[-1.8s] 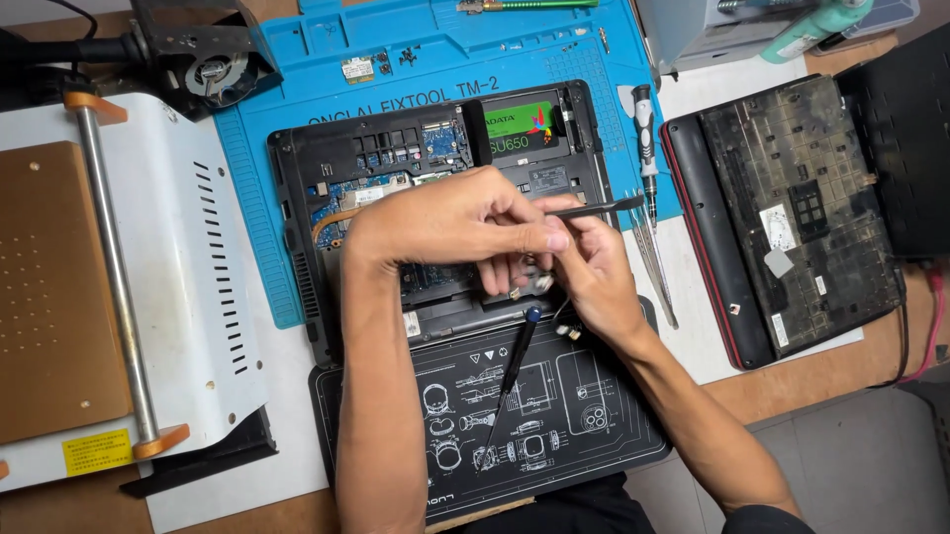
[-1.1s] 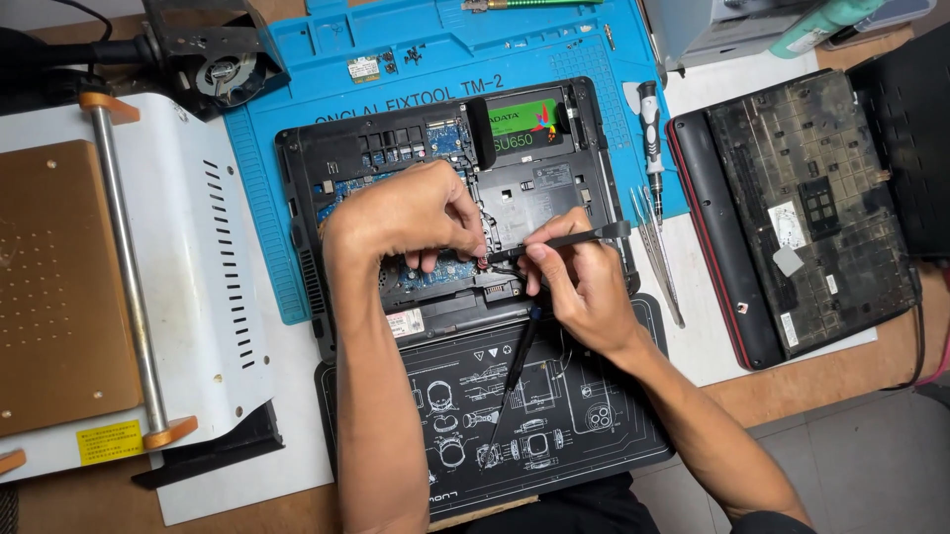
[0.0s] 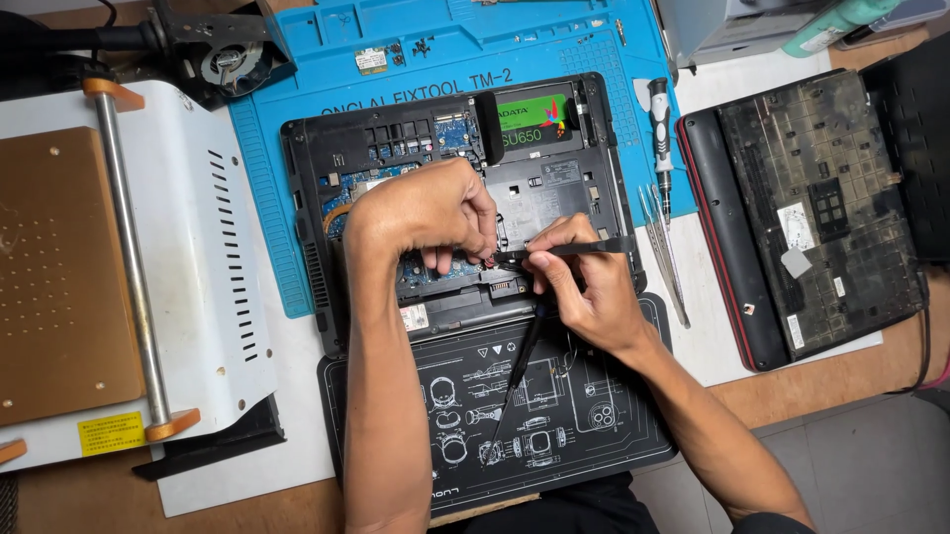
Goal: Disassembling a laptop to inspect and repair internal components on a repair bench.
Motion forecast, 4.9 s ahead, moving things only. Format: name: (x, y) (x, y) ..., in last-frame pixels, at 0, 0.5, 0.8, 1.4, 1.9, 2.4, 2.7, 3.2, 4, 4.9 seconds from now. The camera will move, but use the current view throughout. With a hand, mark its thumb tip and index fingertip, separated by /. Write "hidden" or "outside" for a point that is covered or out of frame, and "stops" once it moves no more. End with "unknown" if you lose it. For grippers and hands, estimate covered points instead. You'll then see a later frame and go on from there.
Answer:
left hand: (480, 257)/(489, 256) (479, 256)/(486, 252) (483, 259)/(488, 255) (481, 256)/(485, 254) (487, 253)/(482, 250) (490, 257)/(486, 252) (485, 257)/(483, 255) (480, 252)/(488, 256) (481, 254)/(485, 255) (455, 233)/(449, 252)

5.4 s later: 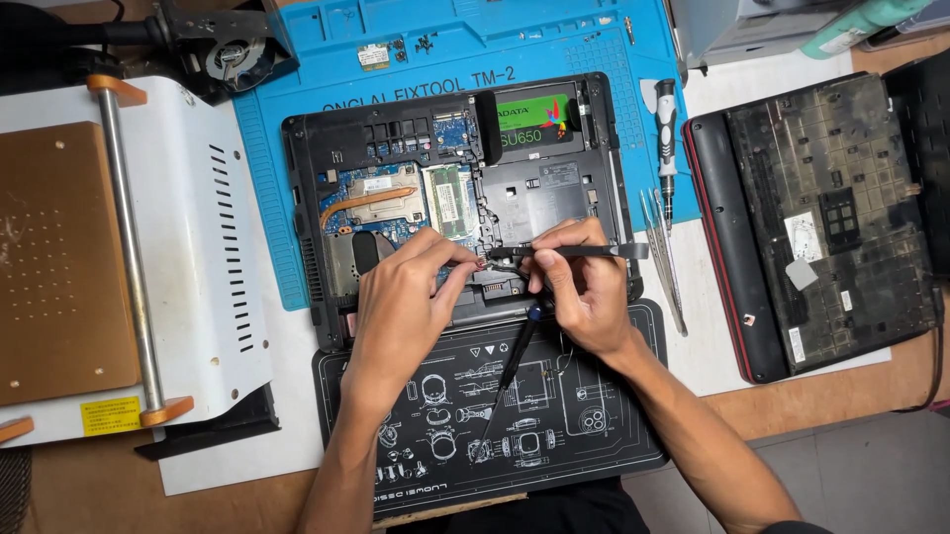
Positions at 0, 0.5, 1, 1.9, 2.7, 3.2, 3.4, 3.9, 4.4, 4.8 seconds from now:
black plastic spudger: (570, 251) (569, 251) (569, 253) (554, 262) (510, 272) (595, 240) (750, 182) (701, 159) (683, 170) (677, 184)
bundle of thin black wires with white connectors: (527, 277) (528, 276) (527, 278) (519, 279) (540, 288) (553, 294) (487, 240) (468, 234) (462, 226) (441, 219)
left hand: (471, 268)/(473, 266) (473, 268)/(483, 260) (474, 265)/(482, 261) (474, 265)/(479, 261) (466, 264)/(477, 263) (471, 266)/(479, 265) (477, 274)/(490, 260) (493, 260)/(494, 260) (488, 263)/(490, 266) (487, 257)/(483, 266)
right hand: (545, 248)/(538, 248) (544, 249)/(538, 251) (542, 250)/(536, 250) (522, 254)/(518, 259) (495, 265)/(498, 277) (561, 230)/(564, 234) (714, 167)/(716, 167) (684, 181)/(711, 145) (680, 185)/(693, 151) (654, 177)/(663, 155)

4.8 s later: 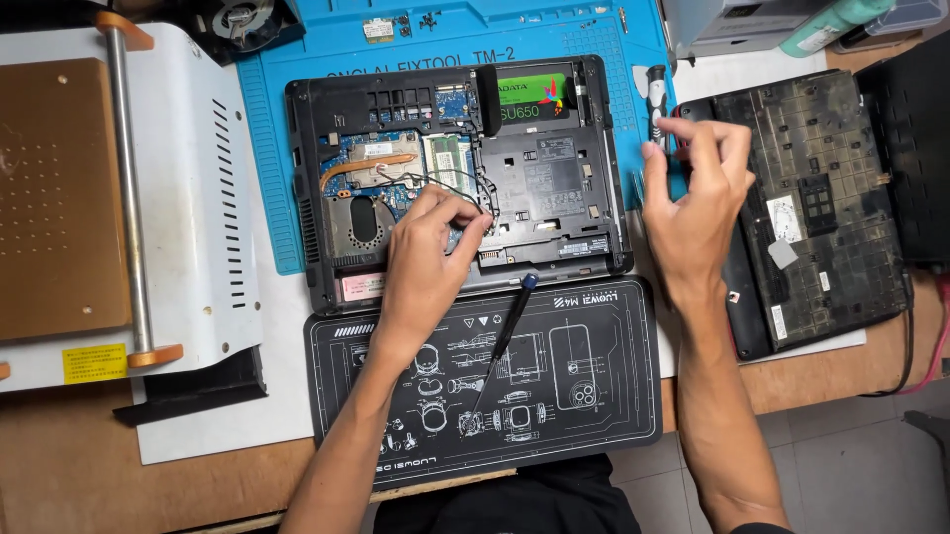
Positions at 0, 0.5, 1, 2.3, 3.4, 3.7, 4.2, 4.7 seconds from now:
bundle of thin black wires with white connectors: (442, 178) (439, 182) (433, 199) (436, 232) (462, 181) (476, 164) (493, 176) (507, 182)
left hand: (486, 218)/(482, 227) (479, 224)/(474, 226) (476, 226)/(473, 229) (482, 230)/(484, 233) (482, 223)/(482, 219) (479, 215)/(474, 212) (472, 222)/(477, 218) (481, 242)/(483, 243)
right hand: (648, 147)/(656, 123) (489, 222)/(484, 211) (489, 211)/(487, 210) (498, 218)/(497, 214) (491, 217)/(493, 208) (490, 211)/(495, 212) (497, 212)/(503, 213) (499, 211)/(506, 208)

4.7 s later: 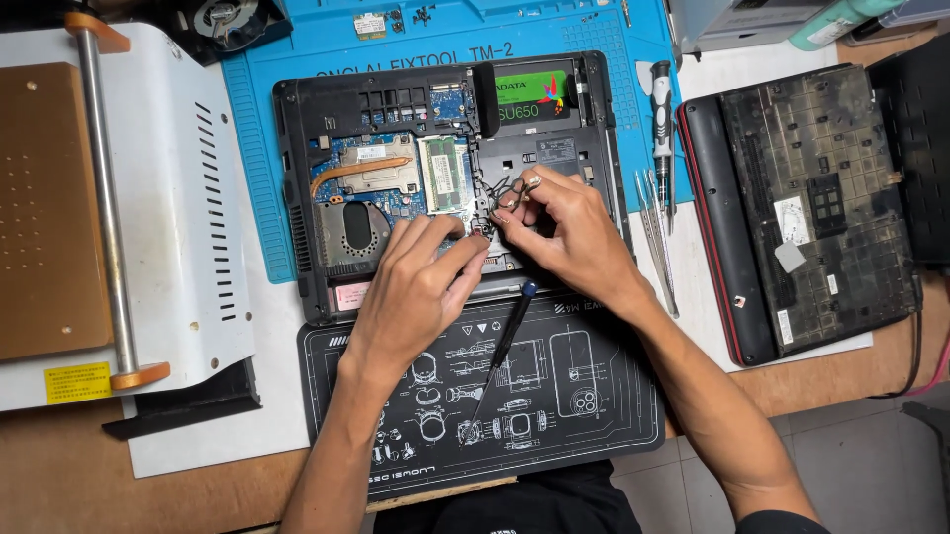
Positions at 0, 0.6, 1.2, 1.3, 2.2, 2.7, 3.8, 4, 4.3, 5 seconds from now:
bundle of thin black wires with white connectors: (508, 188) (524, 181) (532, 191) (529, 198) (526, 220) (527, 209) (546, 179) (548, 197) (549, 218) (506, 170)
left hand: (481, 251)/(483, 252) (483, 250)/(486, 248) (481, 248)/(491, 239) (481, 247)/(491, 238) (479, 245)/(491, 238) (476, 245)/(498, 225) (463, 241)/(491, 238) (464, 240)/(491, 240) (460, 238)/(491, 241) (452, 233)/(486, 224)
right hand: (499, 218)/(507, 214) (502, 210)/(513, 214) (500, 206)/(511, 210) (500, 205)/(506, 209) (495, 205)/(492, 205) (495, 202)/(495, 200) (499, 203)/(500, 189) (503, 207)/(503, 194) (501, 206)/(503, 198) (503, 211)/(495, 194)

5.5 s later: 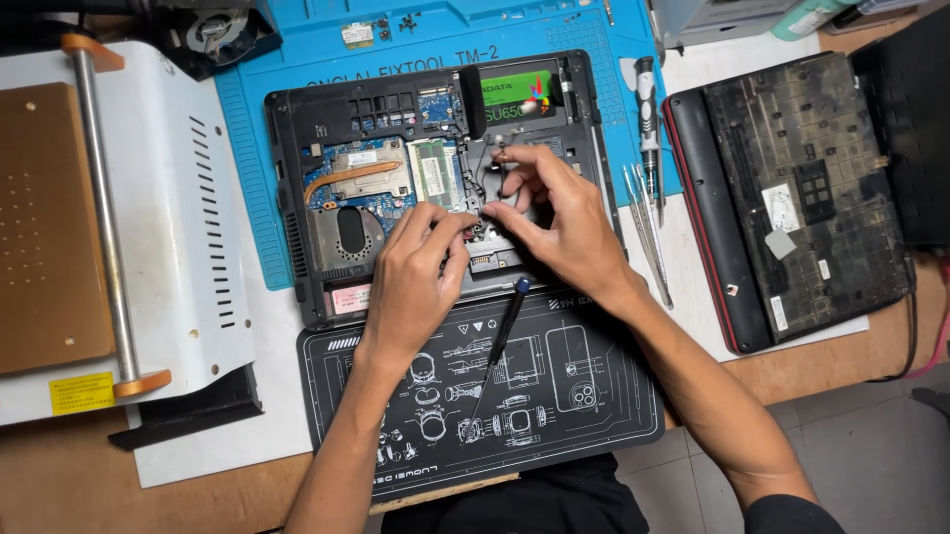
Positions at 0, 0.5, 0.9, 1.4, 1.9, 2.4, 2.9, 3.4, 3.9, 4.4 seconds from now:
black plastic spudger: (659, 165) (672, 168) (698, 175) (561, 192) (543, 203) (529, 197) (539, 199) (545, 204) (544, 208) (552, 207)
left hand: (453, 233)/(476, 226) (457, 232)/(479, 229) (455, 233)/(478, 229) (452, 240)/(479, 240) (449, 238)/(480, 239) (446, 224)/(465, 216) (474, 218)/(469, 208) stops
right hand: (492, 207)/(496, 160) (669, 195)/(673, 172) (704, 190)/(706, 171) (528, 205)/(523, 197) (516, 209)/(512, 206) (508, 211)/(501, 211) (508, 212)/(503, 216) (512, 213)/(507, 217) (511, 217)/(507, 218) (518, 214)/(516, 215)

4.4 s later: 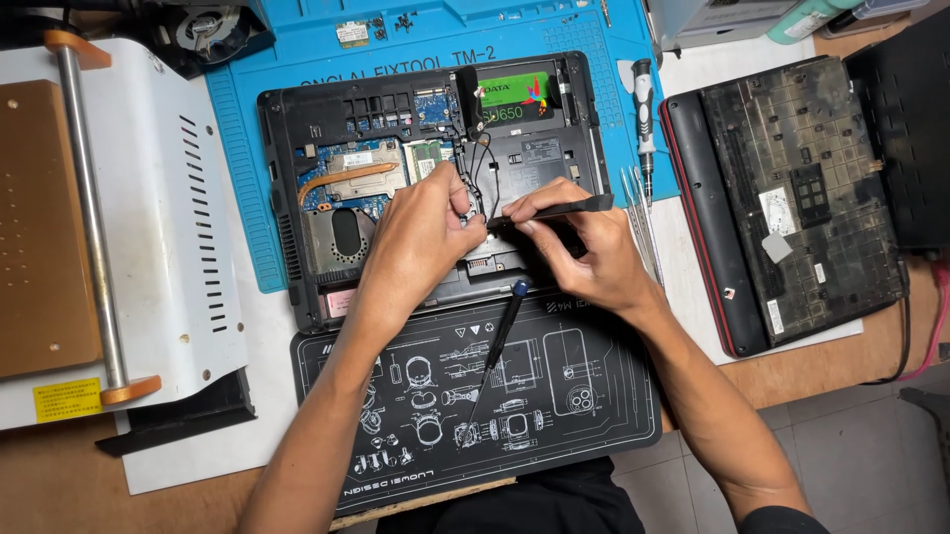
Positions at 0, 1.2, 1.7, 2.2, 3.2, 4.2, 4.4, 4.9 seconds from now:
black plastic spudger: (552, 212) (519, 173) (512, 182) (505, 184) (503, 186) (499, 203) (500, 198) (577, 164)
bundle of thin black wires with white connectors: (481, 159) (478, 162) (488, 171) (492, 178) (510, 191) (523, 205) (523, 198) (495, 149)
left hand: (477, 223)/(466, 217) (477, 223)/(463, 223) (467, 227)/(462, 217) (471, 230)/(466, 221) (471, 252)/(478, 235) (468, 253)/(482, 233) (472, 254)/(490, 225) (461, 256)/(481, 239)
right hand: (518, 219)/(516, 220) (503, 221)/(503, 176) (494, 215)/(489, 202) (497, 214)/(499, 203) (494, 212)/(493, 204) (488, 206)/(490, 207) (489, 206)/(488, 206) (558, 172)/(528, 158)

